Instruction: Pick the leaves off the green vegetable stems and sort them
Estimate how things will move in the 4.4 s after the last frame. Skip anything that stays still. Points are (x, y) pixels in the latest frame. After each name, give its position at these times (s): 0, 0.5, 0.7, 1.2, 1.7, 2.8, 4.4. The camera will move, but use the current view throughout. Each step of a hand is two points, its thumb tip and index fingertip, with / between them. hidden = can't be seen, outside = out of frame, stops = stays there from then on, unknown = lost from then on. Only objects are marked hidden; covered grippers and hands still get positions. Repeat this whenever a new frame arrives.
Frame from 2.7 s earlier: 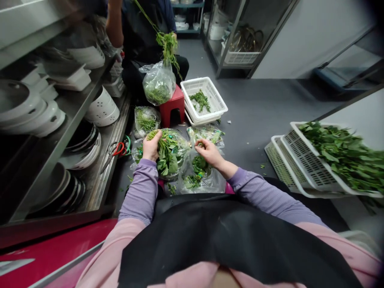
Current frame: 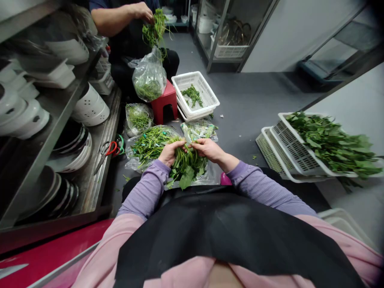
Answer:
bunch of leafy green stems: (185, 162) (184, 166) (184, 166) (175, 158) (180, 163) (157, 150) (167, 157)
left hand: (186, 142)/(185, 145) (187, 145)/(188, 146) (190, 147)/(192, 146) (174, 138)/(173, 137) (177, 138)/(175, 139) (177, 142)/(173, 138) (181, 143)/(179, 140)
right hand: (190, 145)/(189, 150) (186, 152)/(190, 156) (186, 154)/(189, 158) (199, 141)/(196, 144) (192, 148)/(192, 150) unknown

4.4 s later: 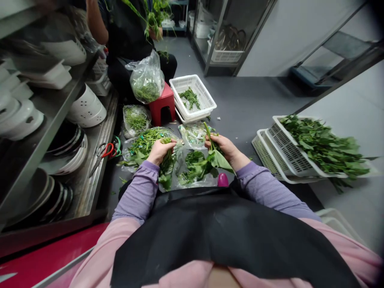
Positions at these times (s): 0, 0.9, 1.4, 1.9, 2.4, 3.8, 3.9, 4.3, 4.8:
bunch of leafy green stems: (164, 158) (180, 161) (178, 158) (180, 157) (180, 164) (129, 153) (130, 151) (172, 155) (179, 162)
handful of picked leafy sprigs: (216, 155) (203, 174) (208, 167) (211, 161) (203, 162) (199, 157) (201, 160) (212, 163) (207, 166)
left hand: (178, 144)/(177, 142) (185, 149)/(186, 148) (185, 146)/(184, 146) (182, 145)/(180, 144) (188, 147)/(185, 147) (151, 130)/(145, 128) (145, 128)/(139, 127) (163, 128)/(172, 129) (181, 144)/(182, 142)
right hand: (207, 137)/(205, 140) (193, 155)/(190, 156) unknown

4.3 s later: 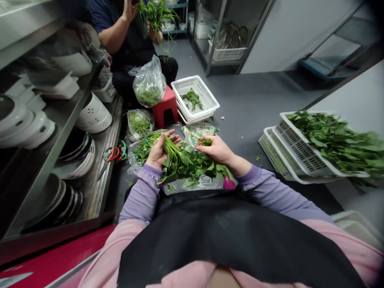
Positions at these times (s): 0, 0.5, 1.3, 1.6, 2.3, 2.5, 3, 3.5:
bunch of leafy green stems: (174, 158) (181, 165) (177, 166) (168, 161) (143, 152) (140, 149) (128, 153) (133, 149)
handful of picked leafy sprigs: (215, 166) (210, 168) (207, 169) (204, 170) (188, 156) (185, 157) (170, 145) (165, 138)
left hand: (164, 132)/(173, 132) (183, 147)/(183, 144) (187, 147)/(184, 147) (166, 138)/(164, 139) (132, 132)/(130, 135) (128, 132)/(126, 134) (115, 134)/(114, 137) (117, 133)/(116, 137)
right hand: (195, 148)/(196, 147) (189, 154)/(190, 154) (184, 158)/(191, 159) (185, 161)/(186, 159) (168, 144)/(164, 146) (168, 148)/(161, 145) (156, 138)/(155, 137) (149, 131)/(149, 131)

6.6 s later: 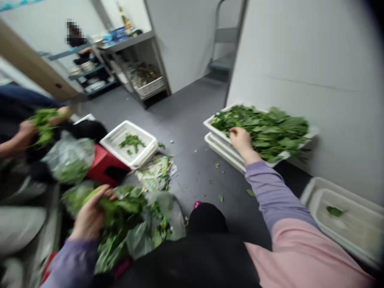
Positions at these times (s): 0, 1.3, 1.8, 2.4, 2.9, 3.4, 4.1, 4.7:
right hand: (231, 137)/(229, 135) outside/(69, 281) outside/(74, 286) (69, 256)/(83, 249) outside/(77, 280) (93, 208)/(98, 205) outside outside/(71, 283)

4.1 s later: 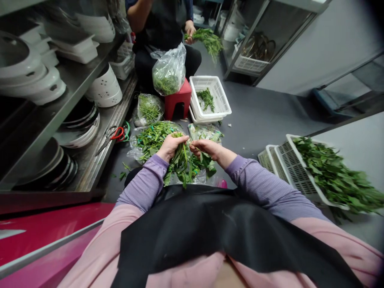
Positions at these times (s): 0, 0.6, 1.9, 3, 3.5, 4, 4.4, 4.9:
bunch of leafy green stems: (182, 157) (183, 158) (170, 144) (183, 152) (179, 149) (181, 152) (168, 141) (148, 137)
handful of picked leafy sprigs: hidden hidden (205, 160) (199, 156) (198, 156) (197, 161) (193, 159) (203, 160)
left hand: (190, 138)/(185, 139) (191, 136)/(185, 139) (168, 119)/(170, 122) (186, 134)/(185, 134) (184, 130)/(182, 133) (186, 132)/(184, 132) (194, 140)/(193, 138) (164, 123)/(158, 122)
right hand: (191, 146)/(194, 148) (193, 147)/(194, 150) (204, 145)/(205, 146) (193, 141)/(194, 143) (196, 139)/(198, 145) (194, 141)/(194, 146) (194, 136)/(196, 141) (207, 141)/(206, 147)

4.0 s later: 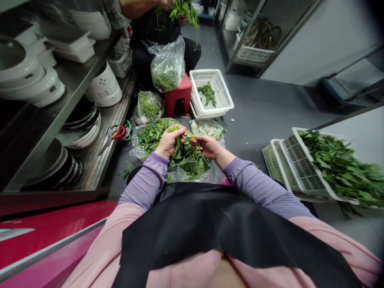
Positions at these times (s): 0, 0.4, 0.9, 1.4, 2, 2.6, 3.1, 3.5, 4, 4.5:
bunch of leafy green stems: (182, 150) (168, 139) (148, 136) (185, 154) (186, 155) (185, 156) (182, 148) (171, 136) (188, 146) (186, 151)
handful of picked leafy sprigs: (199, 158) (194, 157) (204, 157) (204, 162) (208, 159) (203, 161) (191, 156) (183, 154) (186, 158) (197, 162)
left hand: (186, 129)/(184, 129) (195, 138)/(193, 135) (163, 121)/(158, 119) (188, 127)/(190, 132) (188, 131)/(188, 134) (195, 137)/(191, 140) (191, 131)/(186, 133) (174, 119)/(170, 117) (192, 127)/(187, 128) (187, 127)/(186, 132)
right hand: (194, 138)/(195, 143) (195, 133)/(197, 138) (208, 138)/(208, 144) (190, 147)/(191, 143) (210, 132)/(210, 137) (196, 144)/(196, 148) unknown

